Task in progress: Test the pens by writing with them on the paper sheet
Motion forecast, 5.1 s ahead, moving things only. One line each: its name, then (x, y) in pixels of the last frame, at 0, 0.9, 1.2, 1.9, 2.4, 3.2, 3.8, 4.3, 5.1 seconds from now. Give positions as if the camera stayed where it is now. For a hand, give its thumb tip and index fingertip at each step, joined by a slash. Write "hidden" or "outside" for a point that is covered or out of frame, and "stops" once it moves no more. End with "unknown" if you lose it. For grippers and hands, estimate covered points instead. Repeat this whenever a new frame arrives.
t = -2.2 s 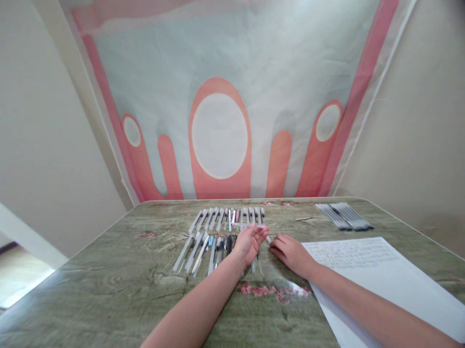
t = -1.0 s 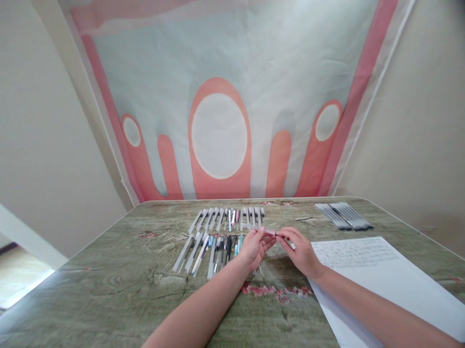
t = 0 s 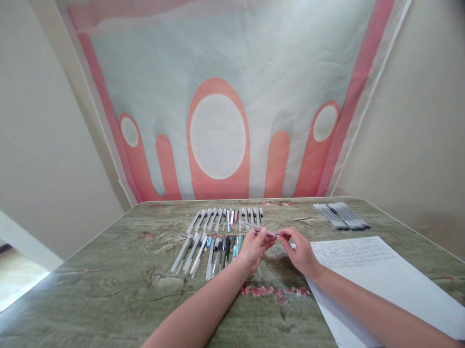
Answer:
clear pen with black end: (263, 230) (263, 229) (262, 229) (262, 229) (262, 230) (262, 228) (263, 229) (264, 229) (310, 215)
left hand: (265, 229)/(266, 232) (267, 230)/(267, 231) (268, 231)/(267, 231) (268, 230)/(267, 231) (267, 230)/(266, 231) (269, 231)/(268, 230) (268, 230)/(267, 230) (271, 231)/(272, 233) (335, 330)/(339, 302)
right hand: (281, 239)/(279, 235) (282, 237)/(279, 243) (281, 238)/(281, 246) (281, 237)/(280, 245) (280, 237)/(279, 243) (281, 238)/(281, 247) (282, 239)/(280, 242) (285, 231)/(279, 239) (303, 213)/(300, 214)

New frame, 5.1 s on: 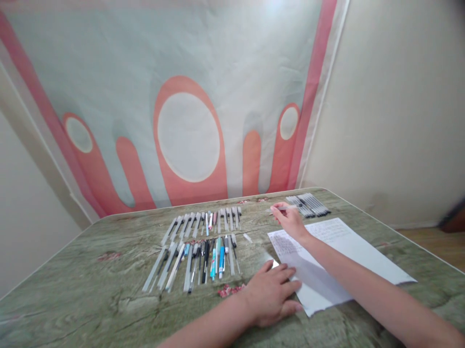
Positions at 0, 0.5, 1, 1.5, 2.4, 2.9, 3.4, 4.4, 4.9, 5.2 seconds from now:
clear pen with black end: (280, 211) (321, 237) (320, 238) (320, 238) (322, 237) (324, 212) (310, 213) (280, 215) (273, 223) (261, 240)
right hand: (274, 209)/(273, 210) (305, 239)/(307, 244) (307, 239)/(310, 245) (307, 239)/(311, 245) (310, 239)/(313, 244) (306, 210)/(307, 213) unknown

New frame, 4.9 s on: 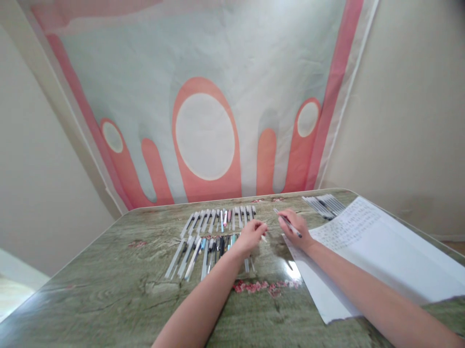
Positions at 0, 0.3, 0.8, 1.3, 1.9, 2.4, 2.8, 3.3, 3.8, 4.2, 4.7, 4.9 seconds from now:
clear pen with black end: (288, 223) (275, 239) (274, 242) (271, 240) (271, 241) (272, 240) (273, 242) (274, 236) (278, 231) (283, 222) (277, 227) (274, 229)
left hand: (266, 227)/(266, 231) (257, 222)/(256, 222) (251, 221)/(253, 221) (251, 221)/(255, 219) (252, 221)/(254, 219) (252, 221)/(255, 219) (254, 222)/(256, 221) (261, 231)/(263, 227) (262, 241)/(265, 241) (259, 236)/(260, 232) (265, 237)/(265, 233) (268, 236)/(269, 233)
right hand: (282, 221)/(278, 217) (273, 240)/(265, 232) (271, 242)/(264, 235) (270, 242)/(263, 236) (270, 242)/(262, 236) (270, 242)/(263, 236) (271, 243)/(263, 237) (272, 236)/(265, 228) (274, 229)/(270, 227) (280, 217)/(277, 223) (276, 221)/(274, 227) (275, 223)/(271, 229)

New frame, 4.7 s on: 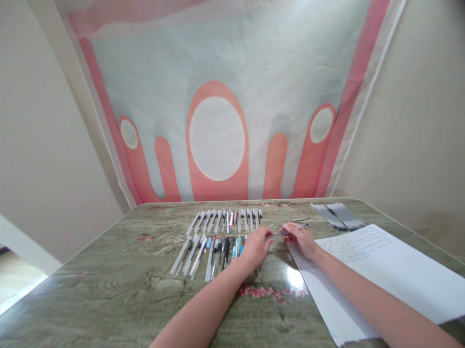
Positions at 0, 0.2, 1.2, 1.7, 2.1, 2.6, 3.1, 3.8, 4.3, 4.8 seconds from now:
clear pen with black end: (286, 231) (284, 233) (280, 235) (283, 227) (317, 210) (317, 212) (316, 215) hidden hidden hidden
translucent pen cap: (271, 236) (273, 236) (273, 236) (273, 231) (311, 205) hidden hidden hidden hidden hidden
left hand: (273, 241)/(273, 236) (277, 239)/(277, 237) (278, 238)/(278, 238) (278, 239)/(280, 226) (334, 321)/(333, 295) (332, 319)/(330, 294) (336, 330)/(323, 305) (306, 291)/(292, 289) (275, 252)/(269, 255) (264, 231)/(264, 237)
right hand: (285, 226)/(282, 232) (284, 227)/(280, 233) (289, 224)/(282, 235) (295, 220)/(292, 223) (321, 213)/(320, 213) (327, 221)/(328, 221) (264, 219)/(267, 220) (260, 220)/(264, 221) (270, 229)/(272, 228) (271, 228)/(274, 231)

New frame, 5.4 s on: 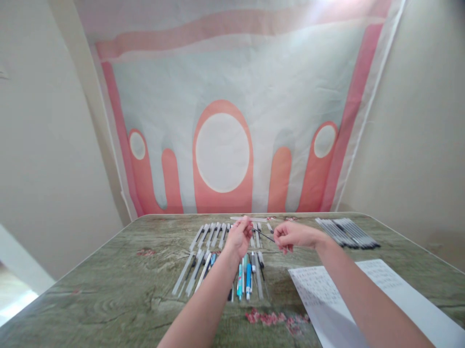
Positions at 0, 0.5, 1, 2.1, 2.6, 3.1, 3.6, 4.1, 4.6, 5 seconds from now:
clear pen with black end: (246, 219) (242, 221) (244, 222) (253, 226) stops
thin black ink refill: (267, 237) (273, 219) (274, 221) (267, 221) hidden hidden hidden hidden hidden hidden
left hand: (248, 218)/(248, 221) (242, 220)/(240, 221) (244, 222)/(243, 222) (248, 227)/(252, 227) stops
right hand: (280, 246)/(280, 247) (284, 222)/(281, 222) (285, 224)/(282, 224) (275, 225)/(271, 224) (276, 234)/(271, 232) (273, 235)/(270, 235) (268, 228)/(266, 225) (267, 227)/(266, 224) (267, 225)/(265, 224) (268, 223)/(268, 229)

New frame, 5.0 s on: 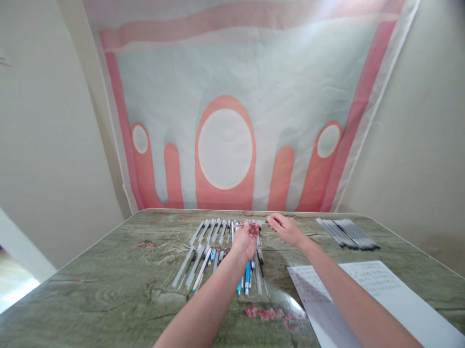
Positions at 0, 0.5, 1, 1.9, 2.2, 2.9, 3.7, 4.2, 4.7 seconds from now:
clear pen with black end: (254, 224) (254, 224) (254, 226) (254, 227) (254, 227) (265, 226) (304, 224) (359, 277) (358, 278)
left hand: (249, 223)/(250, 222) (249, 223)/(249, 223) (249, 224)/(250, 224) (250, 224)/(251, 224) (250, 224)/(251, 224) (258, 224)/(261, 224) (326, 319)/(312, 273) (323, 314)/(309, 267) (324, 316)/(308, 268)
right hand: (269, 220)/(269, 226) (268, 221)/(269, 228) (268, 222)/(270, 230) (268, 221)/(272, 233) (268, 222)/(271, 232) (265, 228)/(259, 220) (297, 220)/(295, 223) (338, 276)/(344, 284) (340, 280)/(342, 286)

